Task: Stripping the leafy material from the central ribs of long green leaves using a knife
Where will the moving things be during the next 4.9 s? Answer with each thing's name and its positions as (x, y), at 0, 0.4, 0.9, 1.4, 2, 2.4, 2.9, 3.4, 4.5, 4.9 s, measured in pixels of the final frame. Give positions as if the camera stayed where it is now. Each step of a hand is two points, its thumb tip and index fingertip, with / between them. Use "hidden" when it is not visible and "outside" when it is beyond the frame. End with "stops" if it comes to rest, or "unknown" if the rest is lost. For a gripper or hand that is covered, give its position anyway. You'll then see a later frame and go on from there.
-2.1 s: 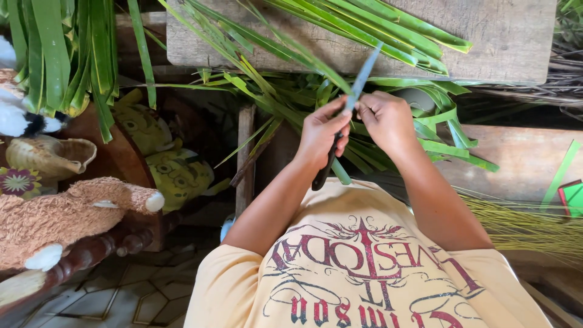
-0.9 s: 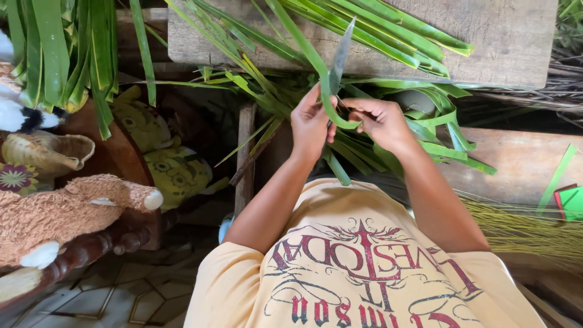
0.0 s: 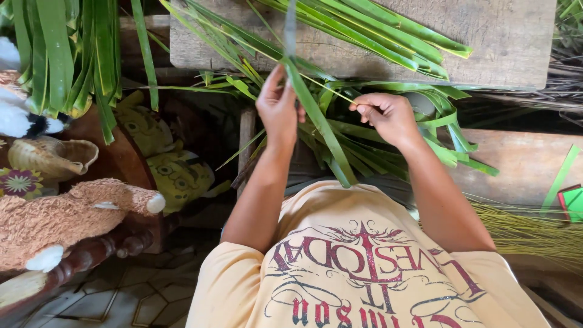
black-handled knife: (290, 53) (339, 90) (307, 70) (312, 80) (294, 77) (361, 114) (328, 89) (325, 88) (297, 70) (289, 63)
long green leaf with thin rib: (293, 71) (302, 58) (315, 73) (319, 78) (354, 63) (443, 102) (390, 103) (416, 139) (402, 142) (403, 139)
left hand: (291, 80)/(282, 64) (339, 101)/(332, 78) (307, 85)/(300, 64) (312, 94)/(305, 72) (297, 88)/(288, 68) (359, 125)/(359, 100) (329, 97)/(329, 89) (326, 100)/(325, 87) (299, 85)/(277, 57) (293, 85)/(286, 66)
right hand: (357, 105)/(352, 103) (357, 104)/(352, 106) (368, 116)/(365, 115) (366, 110)/(360, 113) (373, 112)/(365, 117) (415, 83)/(400, 79) (359, 132)/(350, 141) (356, 104)/(351, 103) (369, 124)/(361, 127) (367, 120)/(362, 120)

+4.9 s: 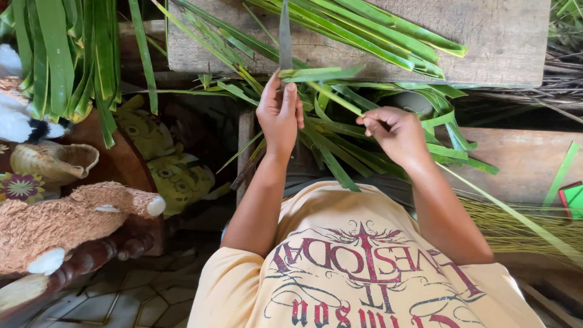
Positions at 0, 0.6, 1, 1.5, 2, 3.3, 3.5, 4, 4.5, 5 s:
black-handled knife: (286, 66) (355, 103) (319, 85) (315, 86) (299, 86) (434, 176) (434, 182) (394, 152) (370, 137) (336, 116)
long green leaf with thin rib: (401, 138) (396, 132) (400, 148) (400, 148) (426, 150) hidden hidden hidden hidden hidden
green leaf strip: hidden hidden hidden hidden hidden (444, 192) (441, 190) (393, 180) (400, 151) (445, 146)
left hand: (290, 87)/(283, 69) (352, 122)/(349, 93) (318, 101)/(305, 74) (313, 102)/(291, 71) (300, 100)/(293, 75) (430, 185)/(437, 174) (431, 192)/(434, 182) (394, 165)/(392, 155) (373, 148)/(371, 140) (341, 127)/(336, 121)
right hand: (365, 120)/(360, 120) (367, 113)/(359, 113) (359, 120)/(355, 127) (362, 121)/(358, 125) (385, 130)/(381, 131) (452, 191)/(445, 190) (442, 197)/(435, 198) (413, 204)/(421, 186) (421, 170)/(421, 160) (385, 64)/(382, 45)

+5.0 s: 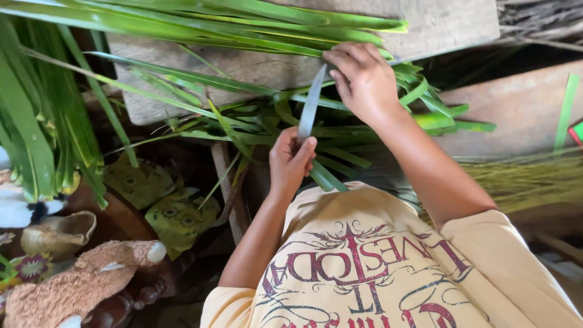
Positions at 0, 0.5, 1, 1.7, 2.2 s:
black-handled knife: (305, 129) (293, 136) (297, 129) (310, 132) (303, 135)
long green palm leaf: (210, 35) (176, 41) (195, 51) (242, 76) (243, 82)
left hand: (312, 139)/(307, 134) (301, 143)/(298, 136) (303, 133)/(301, 126) (313, 138)/(308, 121) (299, 147)/(298, 125)
right hand: (336, 70)/(326, 53) (320, 61)/(317, 56) (326, 91)/(323, 87) (316, 122)/(316, 128) (310, 131)/(312, 140)

